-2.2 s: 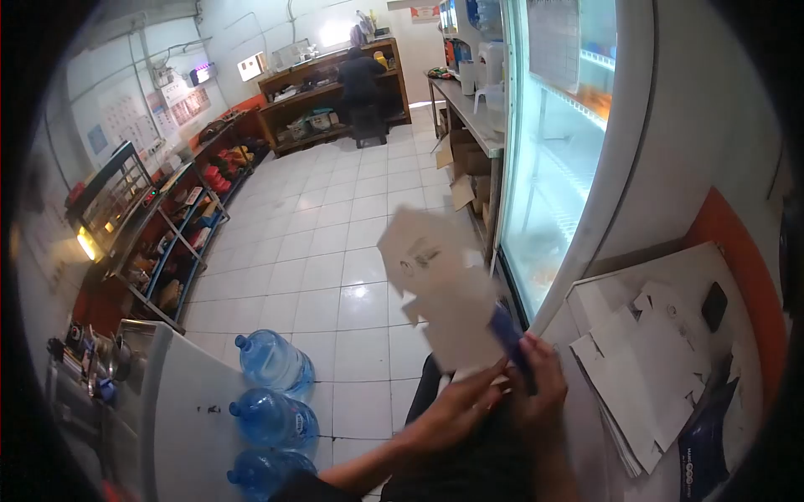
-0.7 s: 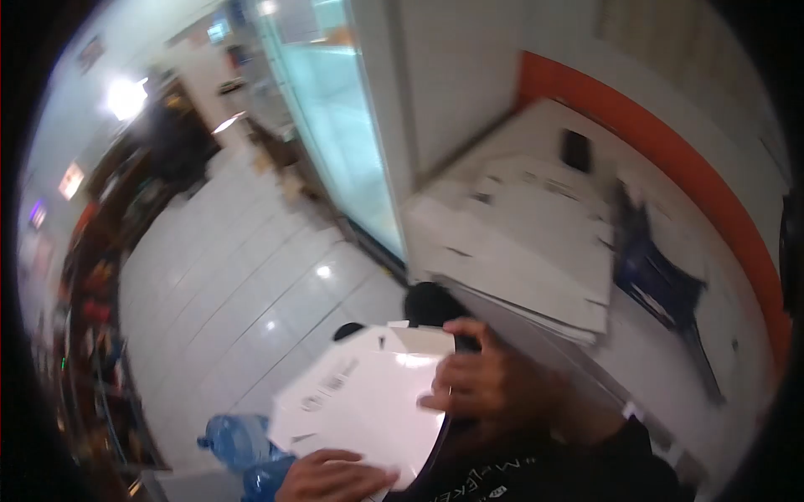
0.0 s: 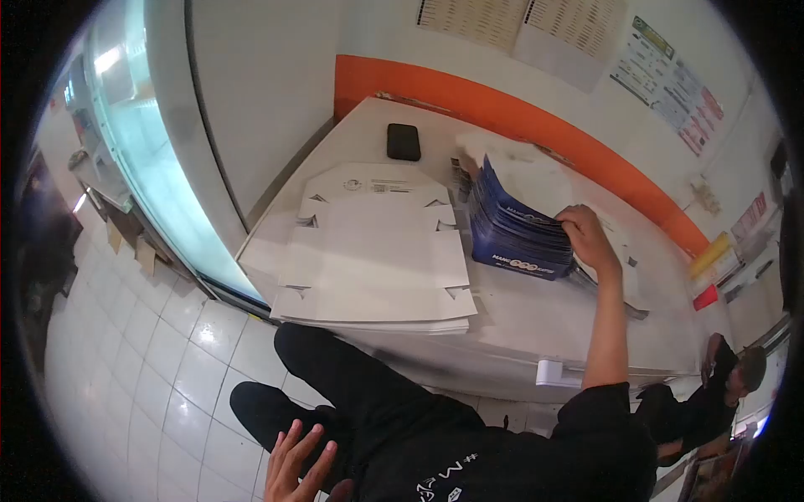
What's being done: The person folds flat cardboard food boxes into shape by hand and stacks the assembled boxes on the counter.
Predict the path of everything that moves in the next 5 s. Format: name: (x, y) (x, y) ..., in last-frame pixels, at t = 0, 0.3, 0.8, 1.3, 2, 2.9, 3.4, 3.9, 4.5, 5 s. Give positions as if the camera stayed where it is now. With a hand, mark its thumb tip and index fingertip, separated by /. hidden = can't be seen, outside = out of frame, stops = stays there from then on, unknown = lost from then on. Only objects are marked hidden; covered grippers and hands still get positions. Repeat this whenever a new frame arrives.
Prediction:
white and navy cardboard box blank: (374, 248) (374, 248) (374, 248) (376, 245) (389, 233) (152, 392) (263, 460) (243, 469) (230, 434) (524, 187)
left hand: (341, 485)/(336, 446) (360, 470)/(362, 430) (419, 367)/(426, 320) (408, 319)/(406, 287) (392, 357)/(379, 294) (241, 450)/(221, 408) (268, 496)/(262, 480) outside/(237, 484) outside (342, 494)/(339, 460)
right hand: (563, 227)/(555, 221) (533, 211)/(534, 205) (482, 212)/(504, 221) (546, 267)/(546, 235) (396, 330)/(382, 292) (240, 416)/(209, 388) (275, 435)/(241, 429) outside/(248, 499) (385, 411)/(377, 405) (550, 229)/(549, 229)

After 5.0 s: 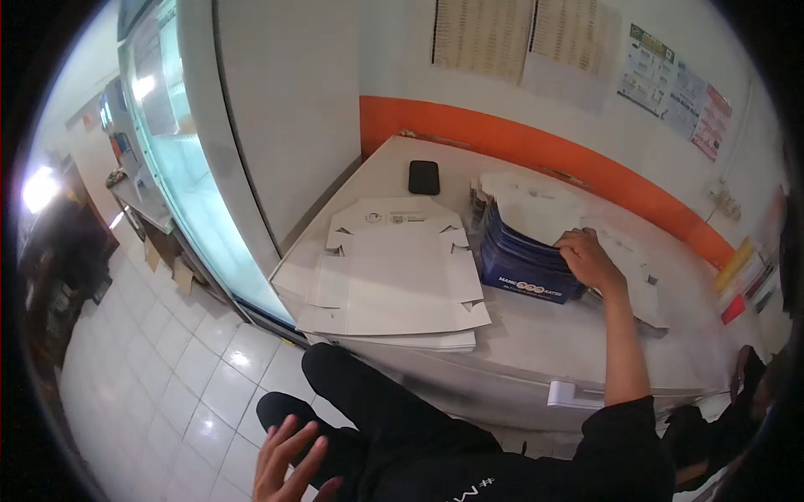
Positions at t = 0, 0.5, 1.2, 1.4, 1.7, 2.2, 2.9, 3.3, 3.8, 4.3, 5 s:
white and navy cardboard box blank: (534, 213) (533, 223) (521, 235) (528, 239) (523, 234) (532, 236) stops
white and navy cardboard box blank: (396, 270) (396, 270) (396, 270) (396, 270) (392, 278) (391, 218) (151, 377) (168, 374) (157, 381) (238, 422) (221, 439)
left hand: (333, 481)/(330, 441) (464, 342)/(472, 285) (500, 295)/(510, 247) (480, 334)/(485, 260) (425, 346)/(429, 306) (357, 248)/(363, 233) (171, 401)/(162, 377) (186, 391)/(200, 378) (185, 398)/(199, 389) (283, 483)/(268, 436) (232, 439)/(233, 427)
right hand: (556, 250)/(557, 251) (543, 266)/(557, 262) (540, 282)/(559, 276) (540, 280)/(558, 274) (539, 276)/(558, 271) (421, 330)/(430, 285) (220, 431)/(191, 403) (218, 388)/(196, 367) (213, 416)/(195, 376) (251, 355)/(252, 369) (248, 431)/(230, 416)

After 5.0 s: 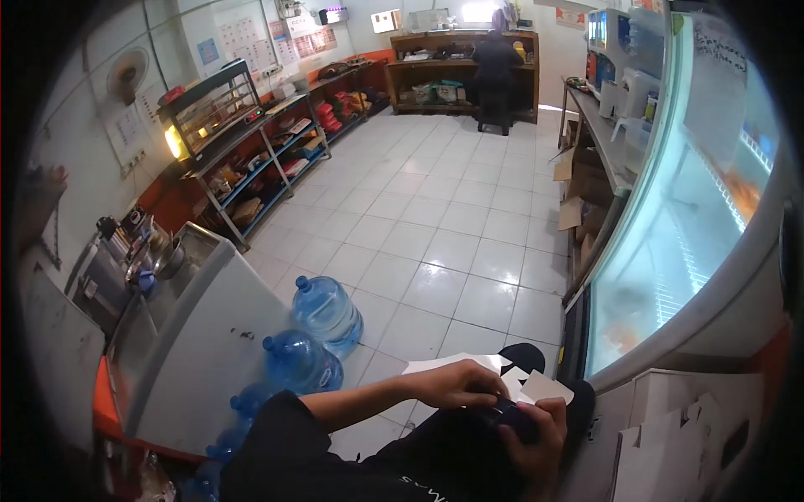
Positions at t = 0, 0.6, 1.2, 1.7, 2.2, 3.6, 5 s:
white and navy cardboard box blank: (484, 383) (542, 371) hidden hidden hidden hidden hidden
white and navy cardboard box blank: (666, 458) (666, 458) (666, 458) (666, 458) (666, 458) (677, 475) (490, 337)
left hand: (492, 403)/(504, 397) (419, 398)/(441, 400) (515, 419)/(548, 405) (526, 439)/(565, 433) (547, 478)/(586, 472) outside (506, 375)/(515, 378)
right hand: (511, 424)/(526, 408) (503, 452)/(519, 425) unknown

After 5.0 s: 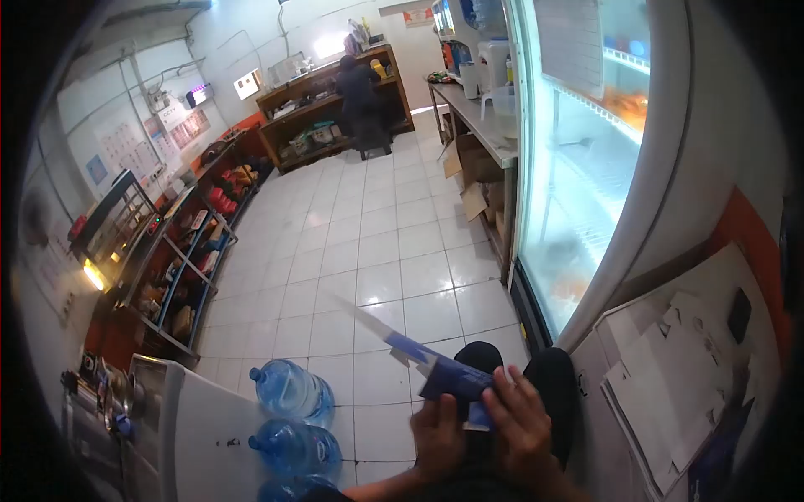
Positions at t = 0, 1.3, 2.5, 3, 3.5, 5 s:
white and navy cardboard box blank: (427, 361) (473, 373) hidden hidden hidden hidden
white and navy cardboard box blank: (666, 392) (666, 392) (666, 392) (666, 392) (666, 392) (700, 382)
left hand: (449, 395)/(462, 392) (457, 410)/(468, 377) (421, 407)/(441, 402) (530, 463)/(555, 443) (580, 496)/(608, 480) (663, 471)/(670, 462)
right hand: (492, 413)/(488, 391) (487, 396)/(492, 377) unknown

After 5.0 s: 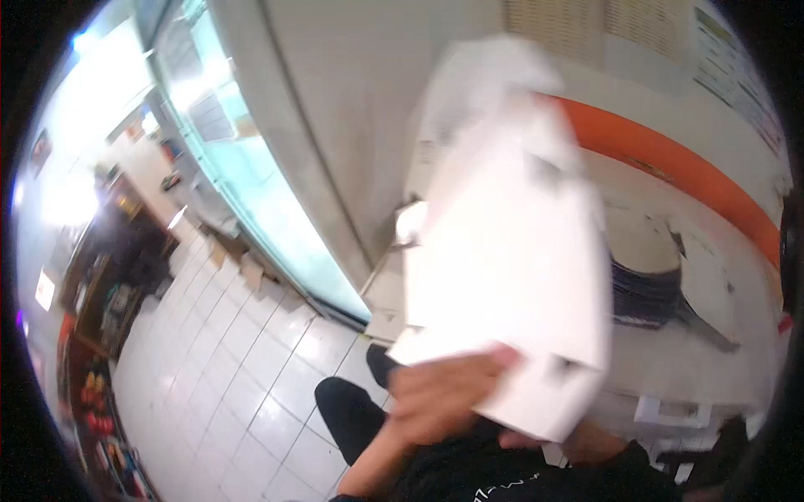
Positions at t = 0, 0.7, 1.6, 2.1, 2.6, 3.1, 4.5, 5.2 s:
white and navy cardboard box blank: (502, 264) (248, 453) (309, 454) (320, 445) (293, 474) (526, 196) (633, 240) (635, 253)
left hand: (477, 401)/(485, 384) (270, 485)/(272, 473) (318, 484)/(312, 471) (317, 478)/(321, 471) outside/(286, 470) outside/(272, 488) (410, 464)/(407, 409) (501, 378)/(512, 315)
right hand: (495, 389)/(509, 339) outside/(288, 501) (341, 413)/(314, 407) (318, 485)/(305, 478) outside/(299, 490) (583, 292)/(566, 274) (649, 338)/(650, 271) (649, 336)/(650, 287)

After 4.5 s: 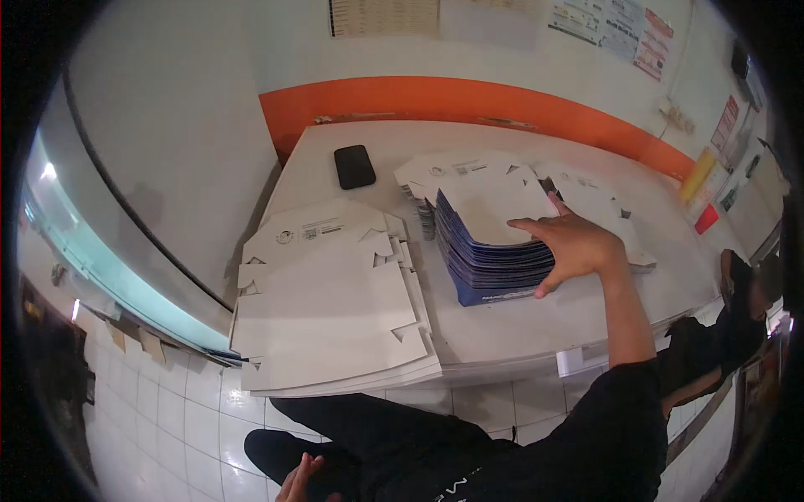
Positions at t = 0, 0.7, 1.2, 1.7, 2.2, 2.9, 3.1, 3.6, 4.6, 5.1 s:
white and navy cardboard box blank: (327, 301) (327, 301) (320, 286) (324, 286) (245, 230) outside outside (209, 491) (259, 491) outside
left hand: (342, 501)/(308, 452) (373, 403)/(354, 340) (348, 341)/(355, 334) (364, 358)/(360, 340) (190, 327)/(181, 297) outside outside (258, 501)/(250, 488) outside outside
right hand: (541, 301)/(521, 230) (541, 298)/(526, 246) (431, 402)/(424, 387) (412, 373)/(402, 359) (410, 387)/(398, 362) outside outside (242, 483)/(223, 469) outside outside

